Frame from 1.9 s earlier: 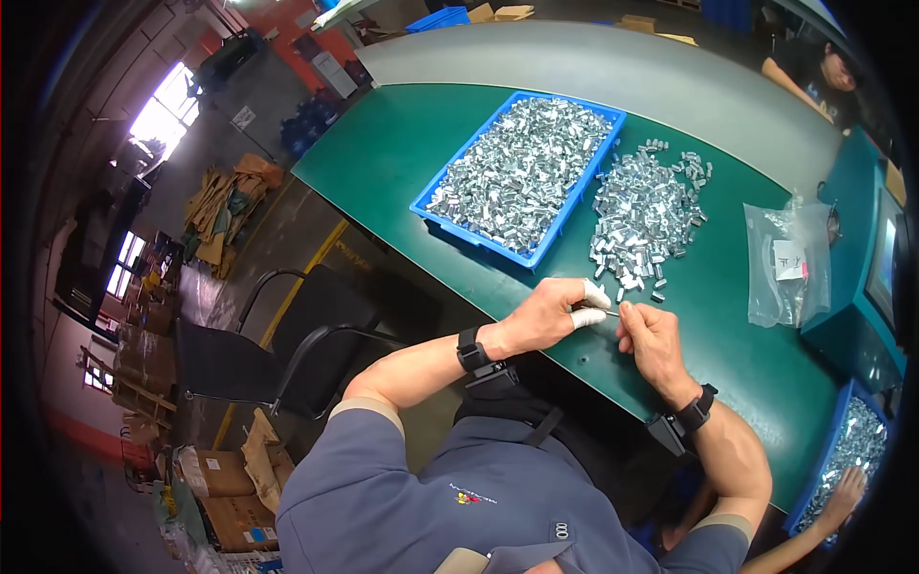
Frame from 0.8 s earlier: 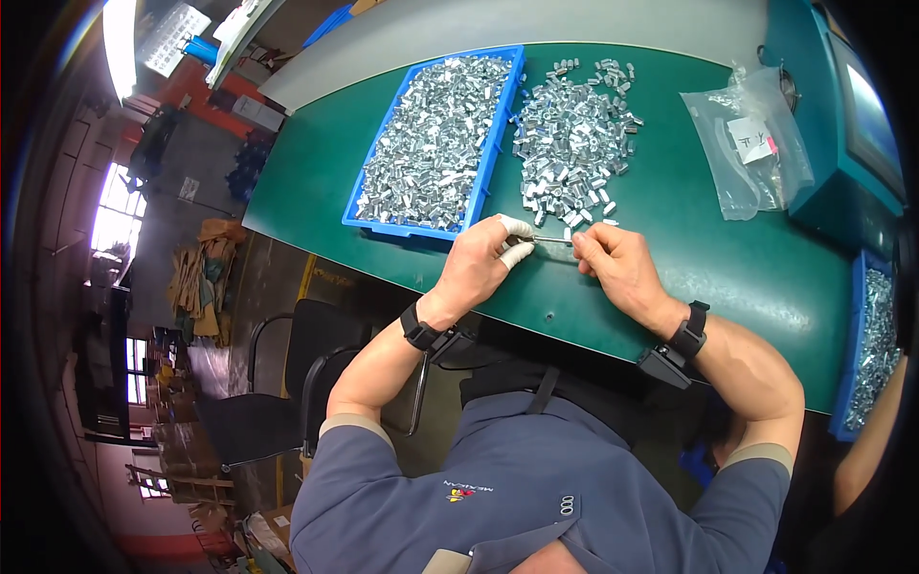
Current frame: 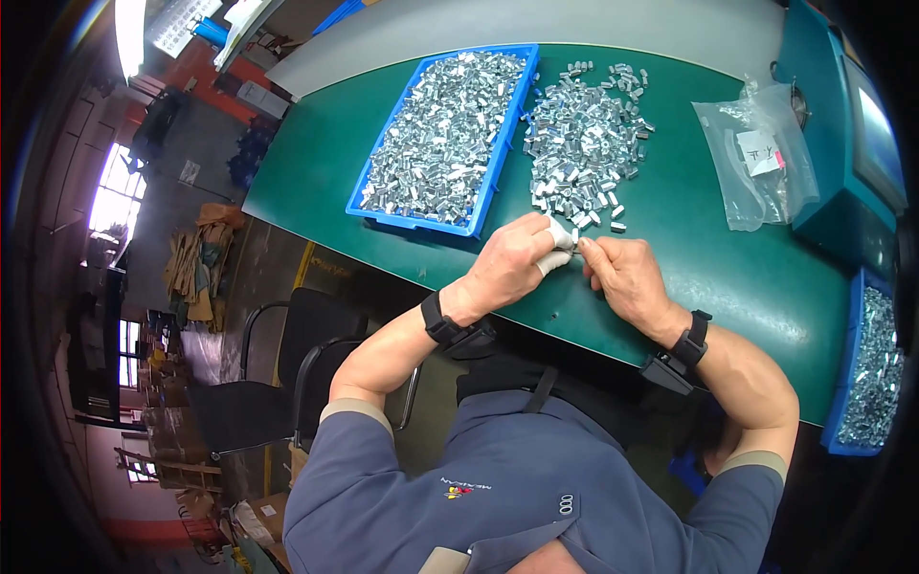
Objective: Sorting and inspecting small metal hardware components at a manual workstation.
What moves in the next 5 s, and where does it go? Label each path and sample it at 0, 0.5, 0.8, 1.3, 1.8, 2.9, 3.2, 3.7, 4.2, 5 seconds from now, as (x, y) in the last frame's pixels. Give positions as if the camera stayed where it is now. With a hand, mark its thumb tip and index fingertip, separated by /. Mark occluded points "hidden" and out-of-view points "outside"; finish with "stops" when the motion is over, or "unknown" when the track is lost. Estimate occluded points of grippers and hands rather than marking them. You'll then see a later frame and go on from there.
thin metal pin gauge: (577, 248) (570, 232) (584, 219) (594, 212) (562, 238) (568, 245) (569, 230) stops
small silver metal sleeve: (572, 250) (503, 226) hidden hidden hidden hidden hidden hidden hidden hidden
left hand: (562, 257)/(567, 244) (499, 232)/(497, 223) (423, 181)/(419, 168) (552, 260)/(559, 245) (535, 244)/(542, 221) (546, 253)/(549, 240) (422, 177)/(417, 166) (541, 229)/(538, 216) (544, 237)/(549, 226) (532, 229)/(532, 219)
right hand: (579, 244)/(589, 273) (590, 229)/(589, 259) (602, 219)/(596, 250) (611, 208)/(601, 239) (582, 236)/(583, 256) (582, 239)/(582, 259) (590, 228)/(586, 246) (594, 222)/(589, 238) (588, 232)/(586, 241) (588, 230)/(585, 253)

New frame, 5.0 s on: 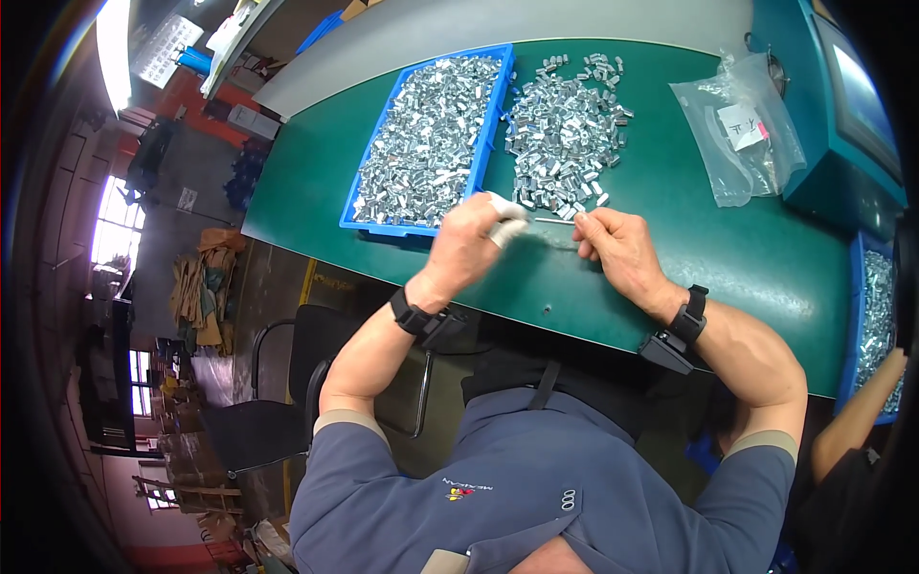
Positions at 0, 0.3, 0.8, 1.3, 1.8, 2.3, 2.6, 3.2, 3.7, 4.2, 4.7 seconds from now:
thin metal pin gauge: (556, 221) (577, 196) (584, 184) (559, 213) (562, 222) (560, 224) (560, 237) (560, 229) (560, 229) (613, 145) (587, 166)
left hand: (520, 226)/(518, 215) (423, 150)/(415, 137) (554, 245)/(560, 228) (521, 235)/(518, 222) (537, 232)/(535, 218) (537, 234)/(538, 224) (545, 244)/(548, 233) (544, 235)/(545, 221) (519, 232)/(520, 221) (495, 188)/(497, 163) (555, 210)/(560, 193)
right hand: (574, 221)/(575, 244) (594, 198)/(585, 223) (607, 185)/(593, 208) (582, 210)/(581, 226) (578, 216)/(576, 233) (574, 214)/(577, 245) (565, 226)/(577, 261) (569, 227)/(573, 251) (574, 219)/(581, 258) (646, 150)/(627, 185) (611, 172)/(600, 203)

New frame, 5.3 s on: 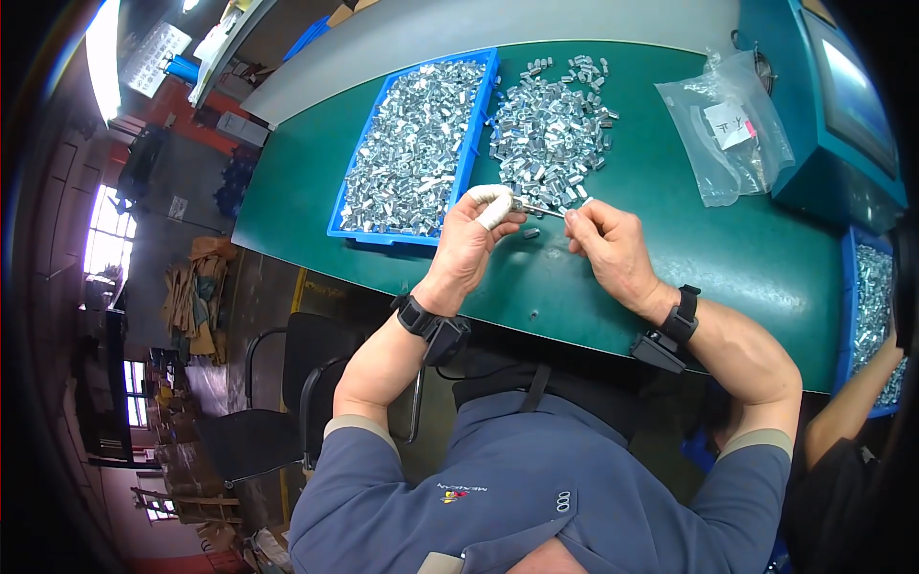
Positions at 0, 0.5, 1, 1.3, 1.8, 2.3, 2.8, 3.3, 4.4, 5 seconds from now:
thin metal pin gauge: (547, 211) (548, 217) (552, 225) (552, 209) (579, 172) (546, 212) (547, 210) (553, 222) (596, 154) (551, 193)
small silver metal sleeve: (518, 205) (533, 215) (543, 224) hidden hidden hidden hidden hidden hidden hidden
small silver metal sleeve: hidden hidden hidden hidden hidden (525, 199) (525, 206) (544, 220) hidden hidden
left hand: (505, 199)/(506, 193) (525, 217)/(530, 206) (535, 221)/(540, 214) (415, 164)/(414, 157) (559, 226)/(573, 206) (512, 196)/(519, 183) (517, 207)/(516, 196) (537, 223)/(538, 213) (568, 214)/(573, 196) (517, 211)/(524, 190)
right hand: (568, 213)/(569, 234) (569, 216)/(564, 229) (564, 219)/(563, 251) (575, 207)/(570, 236) (607, 178)/(591, 202) (567, 214)/(566, 235) (566, 213)/(563, 227) (564, 217)/(566, 251) (614, 173)/(596, 188) (575, 204)/(567, 217)

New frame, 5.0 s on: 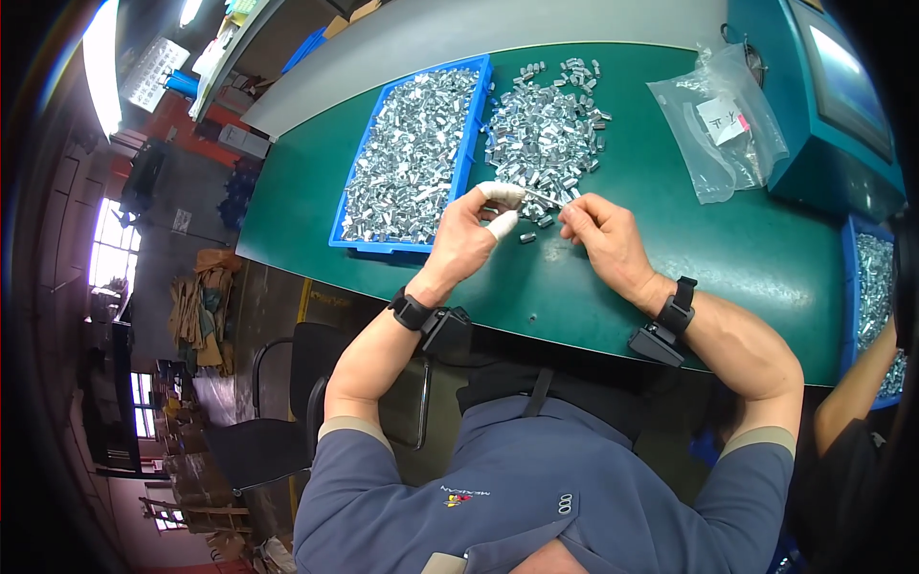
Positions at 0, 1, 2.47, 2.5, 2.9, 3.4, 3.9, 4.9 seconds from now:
thin metal pin gauge: (546, 198) (541, 224) (538, 219) (539, 219) (540, 223) (547, 232) (555, 206) (536, 227)
small silver metal sleeve: (515, 205) (526, 221) hidden hidden hidden hidden hidden hidden
left hand: (514, 217)/(519, 196) (519, 226)/(527, 214) (523, 242)/(520, 225) (521, 240)/(517, 224) (511, 220)/(515, 208) (537, 241)/(537, 230) (438, 169)/(432, 161) (510, 230)/(510, 215)
right hand: (570, 207)/(563, 221) (558, 221)/(557, 238) (561, 217)/(560, 228) (561, 217)/(560, 228) (559, 221)/(558, 231) (555, 226)/(556, 253) (578, 198)/(571, 227) (558, 221)/(555, 237)

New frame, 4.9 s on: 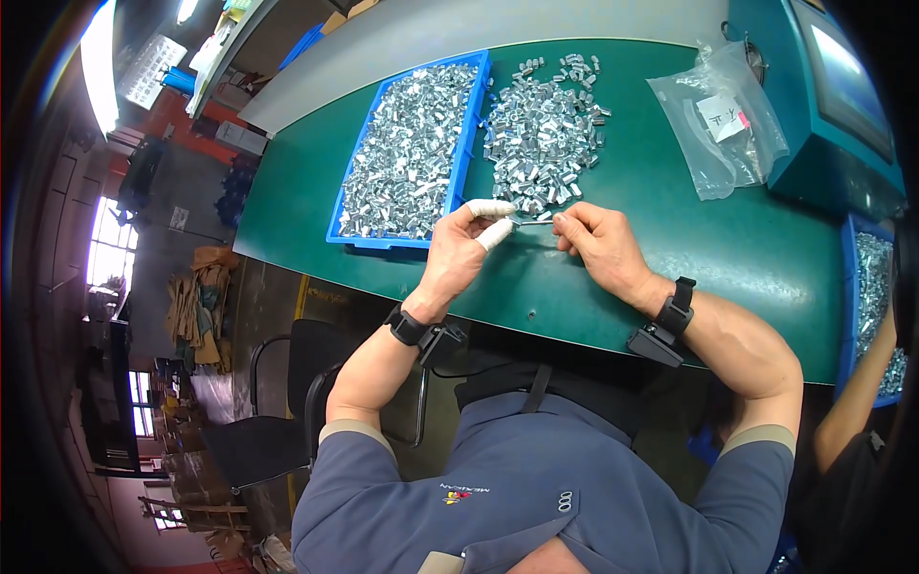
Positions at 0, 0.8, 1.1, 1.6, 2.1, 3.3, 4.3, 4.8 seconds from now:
thin metal pin gauge: (536, 222) (544, 227) (549, 210) (541, 219) (537, 227) (545, 227) (543, 216) (579, 174)
small silver metal sleeve: (511, 220) (531, 228) hidden hidden hidden hidden hidden hidden
small silver metal sleeve: hidden hidden (511, 227) (509, 228) (516, 232) (540, 231) (522, 217) hidden
left hand: (510, 225)/(510, 210) (527, 235)/(526, 224) (432, 176)/(426, 165) (510, 238)/(508, 222) (515, 225)/(511, 224) (535, 238)/(534, 228) (517, 220)/(516, 215) (523, 225)/(522, 208)
right hand: (558, 216)/(555, 233) (559, 215)/(556, 239) (571, 200)/(566, 229) (563, 206)/(560, 230) (557, 217)/(556, 237) (551, 223)/(554, 253) (559, 210)/(559, 239) (602, 172)/(587, 201)

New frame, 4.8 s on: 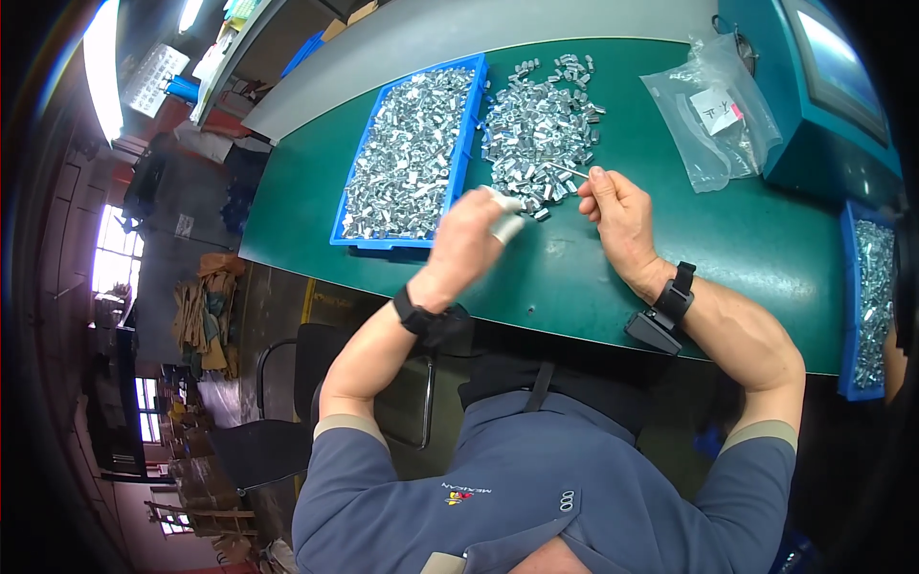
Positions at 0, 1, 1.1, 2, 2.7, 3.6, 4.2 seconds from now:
thin metal pin gauge: (572, 171) (537, 217) (541, 219) (540, 210) (536, 218) (539, 211) (542, 206)
small silver metal sleeve: hidden hidden hidden hidden (520, 220) (540, 235) hidden
left hand: (519, 224)/(517, 207) (514, 230)/(512, 218) (521, 233)/(519, 221) (427, 196)/(422, 186) (517, 229)/(516, 215) (542, 246)/(537, 232) (419, 184)/(412, 172)
right hand: (594, 168)/(580, 197) (558, 207)/(561, 223) (556, 211)/(558, 227) (560, 199)/(561, 227) (554, 212)/(555, 230) (547, 226)/(553, 238) (561, 199)/(563, 219)

